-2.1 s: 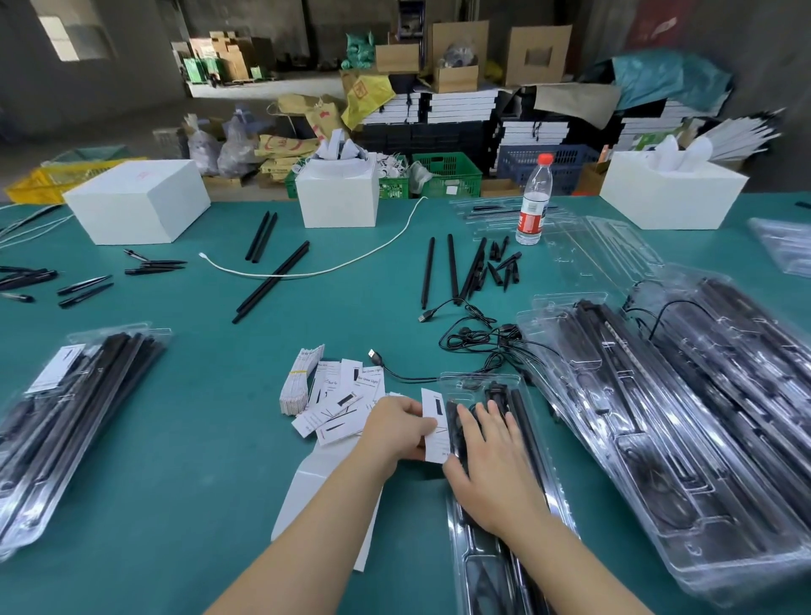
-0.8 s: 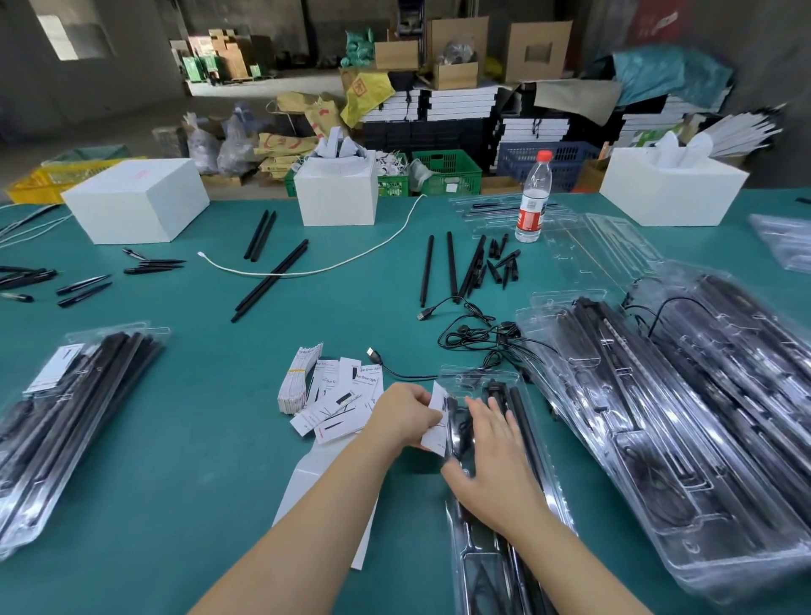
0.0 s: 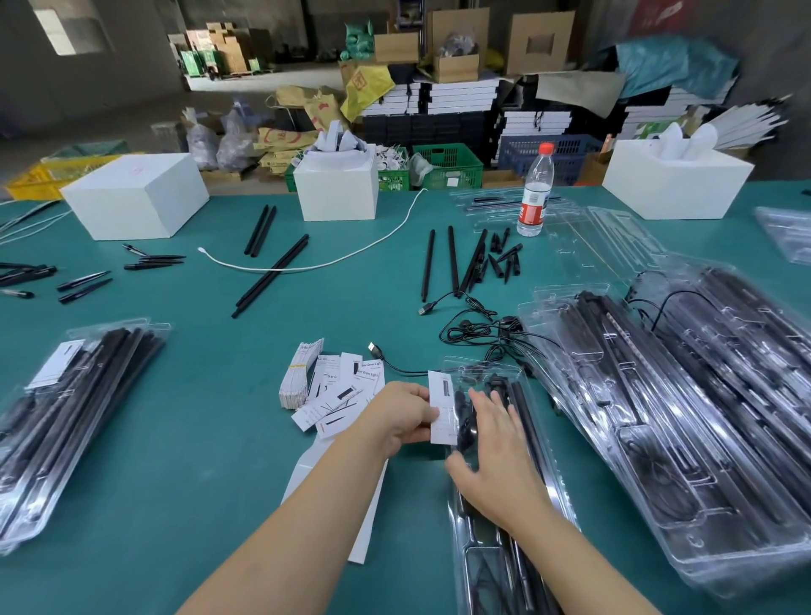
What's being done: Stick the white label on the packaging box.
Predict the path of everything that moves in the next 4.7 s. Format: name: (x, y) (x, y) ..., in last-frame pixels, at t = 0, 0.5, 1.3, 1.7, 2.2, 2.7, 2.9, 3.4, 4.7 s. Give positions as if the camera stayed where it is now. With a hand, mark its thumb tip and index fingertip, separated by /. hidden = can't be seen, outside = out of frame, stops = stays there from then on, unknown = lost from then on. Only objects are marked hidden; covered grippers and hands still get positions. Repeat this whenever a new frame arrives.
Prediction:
clear plastic package with black rods: (509, 500) (510, 500) (510, 499) (509, 500) (509, 500) (507, 502) (509, 502) (491, 484) (473, 470)
white printed label card: (442, 408) (459, 415) (464, 412) (462, 413) (461, 417) (458, 419) (456, 425) (432, 432) (421, 415)
left hand: (431, 418)/(442, 409) (456, 398)/(458, 406) (468, 410)/(461, 412) (455, 415)/(455, 409) (461, 402)/(430, 410) (453, 400)/(440, 416) (445, 407)/(431, 413) (418, 399)/(404, 409) (402, 370)/(399, 376)
right hand: (455, 450)/(471, 388) (453, 450)/(469, 389) (436, 450)/(470, 391) (430, 452)/(470, 390) (430, 454)/(460, 396) (434, 457)/(461, 398) (443, 467)/(456, 407) (421, 370)/(423, 352) (399, 357)/(394, 360)

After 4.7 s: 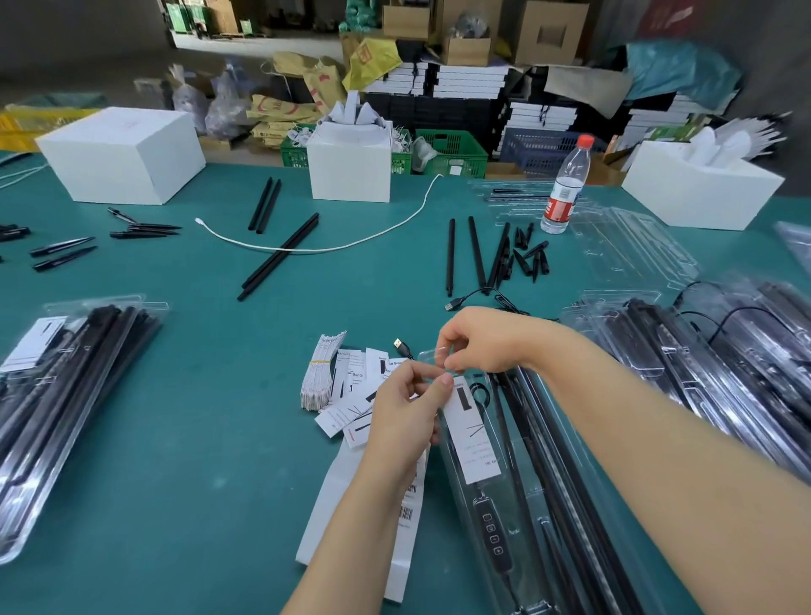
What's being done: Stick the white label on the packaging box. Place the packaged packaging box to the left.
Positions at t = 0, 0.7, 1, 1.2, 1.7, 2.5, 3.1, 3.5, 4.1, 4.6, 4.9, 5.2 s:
clear plastic package with black rods: (532, 497) (525, 494) (522, 496) (529, 497) (505, 459) (504, 395) (473, 398) (485, 406) (511, 419) (508, 424) (511, 424) (517, 430)
white printed label card: (470, 430) (470, 416) (468, 421) (474, 420) (443, 387) (523, 306) (477, 306) (495, 314) (547, 332) (540, 334) (526, 341) (515, 351)
left hand: (449, 378)/(444, 383) (472, 385)/(479, 375) (470, 387)/(458, 361) (477, 386)/(470, 365) (443, 366)/(460, 378) (477, 390)/(479, 379) (452, 374)/(416, 361) (463, 380)/(434, 367) (489, 408)/(486, 389) (490, 408)/(485, 389) (450, 379)/(459, 402) (363, 402)/(346, 419)
right hand: (444, 362)/(439, 365) (456, 350)/(449, 356) (444, 359)/(447, 361) (450, 357)/(455, 361) (454, 330)/(463, 340) (528, 314)/(518, 316) (531, 534)/(518, 511) (533, 540)/(517, 509) (525, 394)/(525, 386) (523, 398)/(520, 396) (531, 429)/(540, 411) (525, 426)/(559, 398)

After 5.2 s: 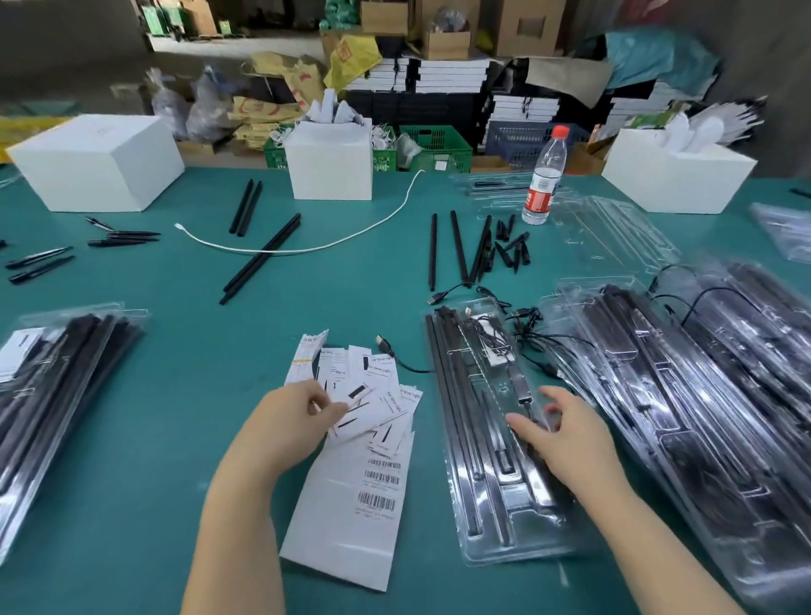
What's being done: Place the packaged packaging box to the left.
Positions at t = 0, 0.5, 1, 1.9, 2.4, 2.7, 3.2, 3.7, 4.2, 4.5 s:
white barcode sticker backing sheet: (351, 505) (351, 515) (355, 514) (360, 468) (354, 505) (380, 506) (376, 512) (361, 511) (381, 519) (381, 519)
small white barcode sticker: hidden hidden hidden hidden (380, 459) (388, 469) (386, 476) (347, 455) (399, 431) (450, 452)
left hand: (345, 398)/(328, 416) (347, 468)/(325, 441) (350, 530)/(356, 480) (331, 474)/(320, 425) (332, 471)/(328, 472) (389, 498)/(397, 487) (394, 496)/(397, 488) (338, 448)/(344, 458) (381, 455)/(389, 445) (440, 475)/(441, 468)
right hand: (506, 414)/(539, 385) (356, 554)/(370, 476) (377, 515)/(379, 495) (389, 412)/(397, 415) (397, 491)/(392, 458) (400, 507)/(400, 459) (397, 504)/(389, 461) (398, 508)/(387, 463) (438, 438)/(407, 451) (449, 441)/(445, 421)

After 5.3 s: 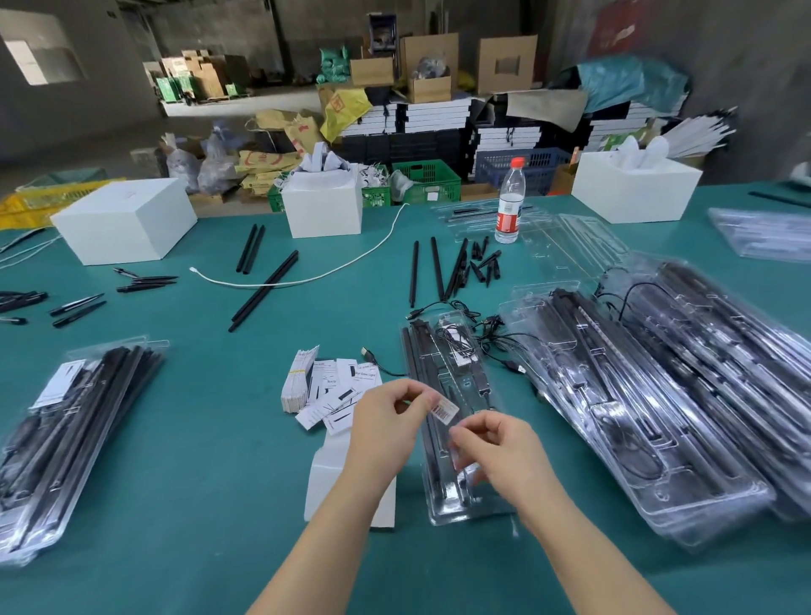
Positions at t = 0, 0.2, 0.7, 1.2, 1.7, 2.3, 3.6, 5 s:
clear plastic package with black rods: (459, 408) (459, 408) (459, 408) (459, 408) (459, 408) (459, 408) (459, 408) (447, 386)
small white barcode sticker: (442, 408) (450, 421) (487, 451) (485, 458) (484, 457) (482, 458) (482, 461) (483, 435)
left hand: (432, 393)/(438, 404) (448, 400)/(445, 410) (499, 452)/(480, 432) (491, 464)/(479, 456) (492, 458)/(483, 439) (489, 460)/(474, 447) (492, 465)/(469, 412) (436, 384)/(443, 339)
right hand: (453, 431)/(454, 434) (480, 458)/(492, 426) (478, 490)/(486, 453) (478, 488)/(487, 449) (485, 484)/(488, 451) (492, 470)/(488, 451) (509, 476)/(493, 454) (511, 456)/(509, 434)

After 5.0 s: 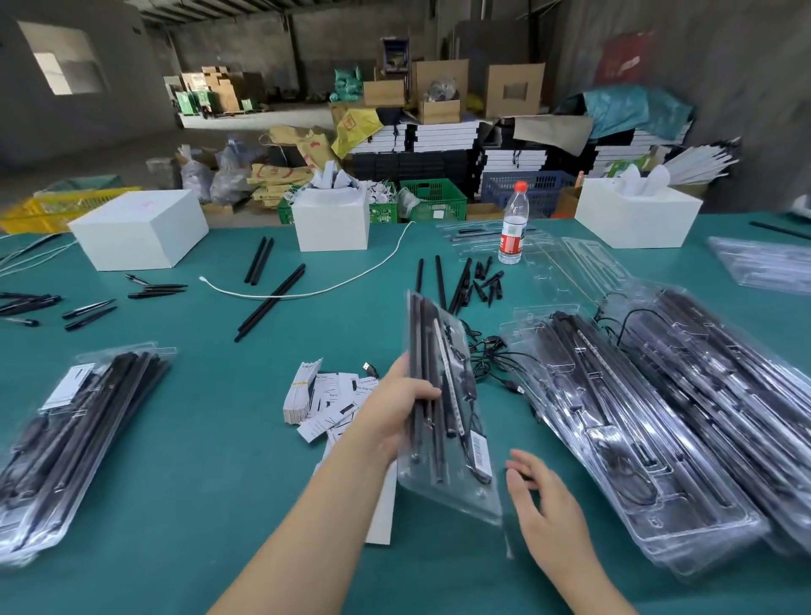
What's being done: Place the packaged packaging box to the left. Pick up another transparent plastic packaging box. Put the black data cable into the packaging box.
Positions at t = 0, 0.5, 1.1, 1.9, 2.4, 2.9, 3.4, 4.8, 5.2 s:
clear plastic package with black rods: (446, 403) (91, 374) (47, 450) (64, 442) stops
white printed label card: hidden (133, 295) (61, 386) (77, 377) stops
small white barcode sticker: (480, 454) outside hidden hidden hidden hidden hidden hidden hidden
clear plastic package with black rods: (615, 425) (615, 425) (615, 425) (615, 425) (616, 422) (611, 419) (561, 390) (489, 444) (492, 482)
black data cable: hidden hidden (486, 353) (486, 353) (486, 353) (486, 353) (460, 312) (367, 401) (357, 413)
left hand: (436, 401)/(444, 357) (125, 399)/(145, 319) (122, 460)/(93, 430) (197, 419)/(183, 382) (417, 470)/(406, 435) (402, 442)/(391, 411) (418, 411)/(383, 363) (366, 408)/(369, 403) (333, 396)/(352, 389)
right hand: (507, 476)/(506, 454) (503, 491)/(499, 474) (500, 502)/(497, 481) (495, 497)/(494, 482) (528, 419)/(539, 389) (553, 408)/(559, 367) (532, 339)/(524, 288) (476, 480)/(465, 410) (418, 491)/(431, 446)

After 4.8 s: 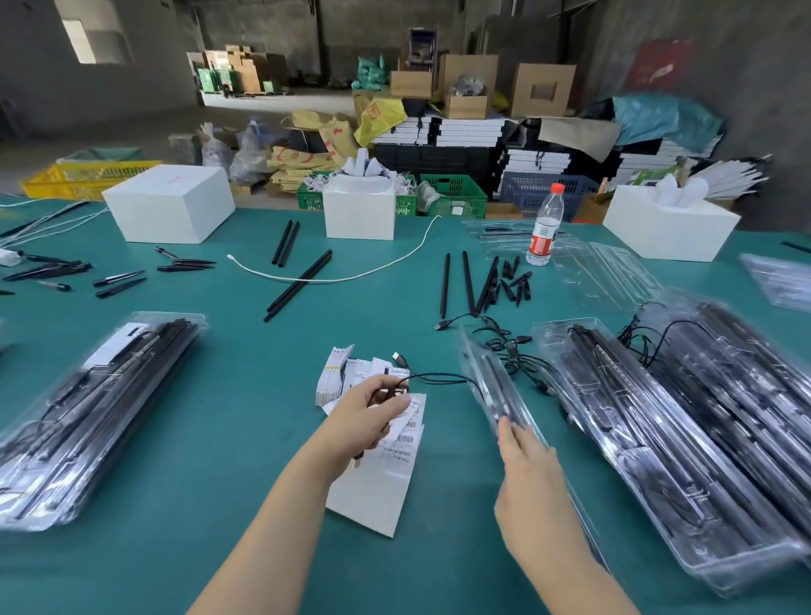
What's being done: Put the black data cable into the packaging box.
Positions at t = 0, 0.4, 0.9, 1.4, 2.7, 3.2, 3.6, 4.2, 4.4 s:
clear plastic package with black rods: (526, 444) (525, 481) (512, 477) (512, 477) (512, 477) (512, 477) (512, 477) (507, 485) (510, 486)
black data cable: (395, 391) (384, 401) (388, 418) (393, 433) (404, 408) (420, 384) (445, 384) (448, 396) (445, 420)
left hand: (405, 398)/(407, 393) (373, 383)/(391, 378) (385, 383)/(402, 386) (393, 397)/(400, 394) (401, 404)/(408, 402) (403, 392)/(413, 405) (438, 386)/(432, 405) (441, 408)/(437, 412) (438, 416)/(446, 416)
right hand: (516, 478)/(507, 408) (453, 484)/(466, 440) (405, 406)/(400, 389) (392, 404)/(383, 409) (404, 382)/(398, 386) (433, 388)/(427, 392) (458, 381)/(450, 388) (443, 465)/(465, 404) (459, 452)/(468, 403)

